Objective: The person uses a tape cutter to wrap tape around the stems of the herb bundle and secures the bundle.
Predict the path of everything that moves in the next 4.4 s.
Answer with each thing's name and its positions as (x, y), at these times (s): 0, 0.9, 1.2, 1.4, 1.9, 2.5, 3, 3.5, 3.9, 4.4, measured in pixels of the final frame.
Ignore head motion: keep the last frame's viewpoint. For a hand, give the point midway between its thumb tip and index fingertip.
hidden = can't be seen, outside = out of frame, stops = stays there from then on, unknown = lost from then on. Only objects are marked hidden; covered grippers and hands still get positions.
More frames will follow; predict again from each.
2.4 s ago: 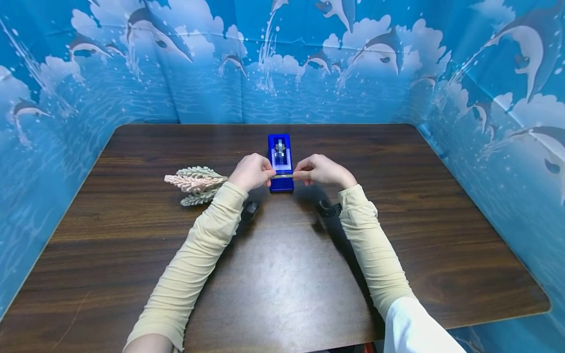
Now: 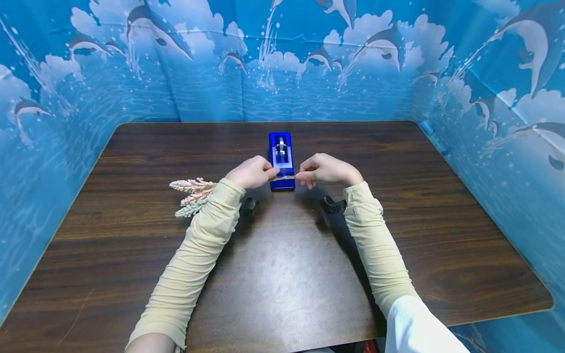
pink and green herb bundle: (207, 192) (213, 181) (215, 184) (215, 181) (204, 199) (211, 186) (211, 187) (205, 196) (206, 191) (212, 181)
left hand: (268, 178) (269, 179) (270, 179) (271, 180) (275, 187) (273, 192) (271, 190) (271, 184) stops
right hand: (294, 180) (294, 179) (293, 178) (289, 179) (286, 186) (295, 193) (296, 192) (295, 188) (293, 185) (296, 189)

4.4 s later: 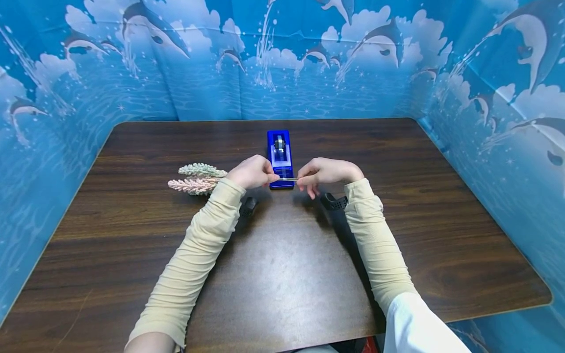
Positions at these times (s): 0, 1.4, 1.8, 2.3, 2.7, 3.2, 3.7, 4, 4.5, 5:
pink and green herb bundle: (210, 179) (207, 187) (209, 182) (208, 182) (198, 203) (199, 199) (205, 188) (200, 201) (201, 198) (207, 184)
left hand: (268, 181) (265, 181) (264, 177) (266, 177) (272, 185) (266, 193) (266, 191) (266, 188) stops

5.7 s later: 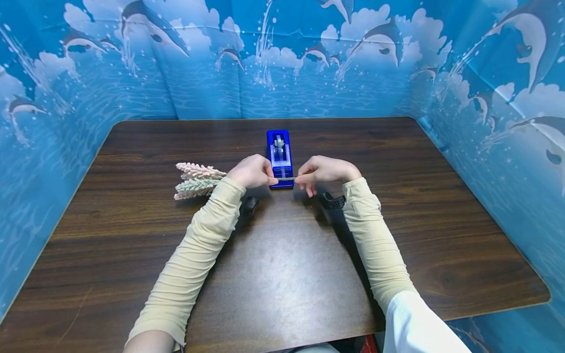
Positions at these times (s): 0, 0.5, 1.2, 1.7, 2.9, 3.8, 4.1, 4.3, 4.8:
pink and green herb bundle: (210, 180) (208, 186) (210, 182) (202, 190) (210, 177) (212, 177) (212, 176) (203, 177) (196, 171)
left hand: (266, 183) (267, 180) (266, 176) (262, 180) (261, 177) (261, 179) (262, 182) (259, 178) (255, 175)
right hand: (293, 185) (293, 181) (292, 179) (291, 176) (290, 175) (287, 177) (286, 177) (286, 170) (272, 171)

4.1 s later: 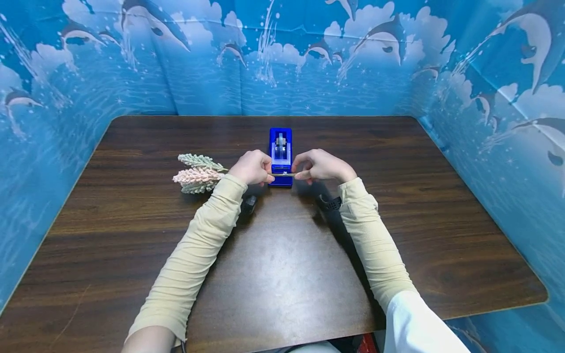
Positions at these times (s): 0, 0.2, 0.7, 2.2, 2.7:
pink and green herb bundle: (213, 174) (204, 175) (197, 168) (230, 112) (233, 135)
left hand: (263, 179) (261, 176) (257, 173) (237, 150) (234, 165)
right hand: (288, 175) (287, 168) (274, 169) (234, 161) (226, 185)

